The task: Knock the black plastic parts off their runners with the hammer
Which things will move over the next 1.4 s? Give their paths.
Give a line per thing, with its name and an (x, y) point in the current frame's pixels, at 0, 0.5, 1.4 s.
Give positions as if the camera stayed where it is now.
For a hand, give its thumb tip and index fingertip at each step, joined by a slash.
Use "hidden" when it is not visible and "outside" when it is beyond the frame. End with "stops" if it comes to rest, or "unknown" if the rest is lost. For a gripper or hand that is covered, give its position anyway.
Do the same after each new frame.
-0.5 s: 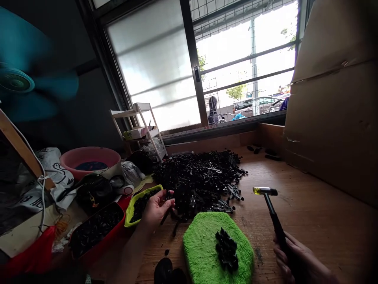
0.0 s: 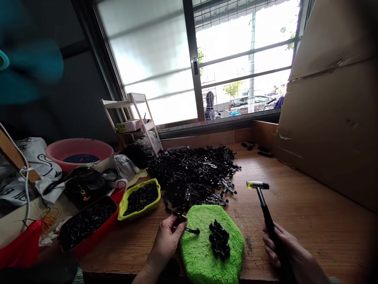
black plastic runner with parts: (182, 223) (182, 225) (193, 224)
left hand: (187, 220)/(187, 220) (184, 229)/(184, 220) (196, 221)/(196, 209)

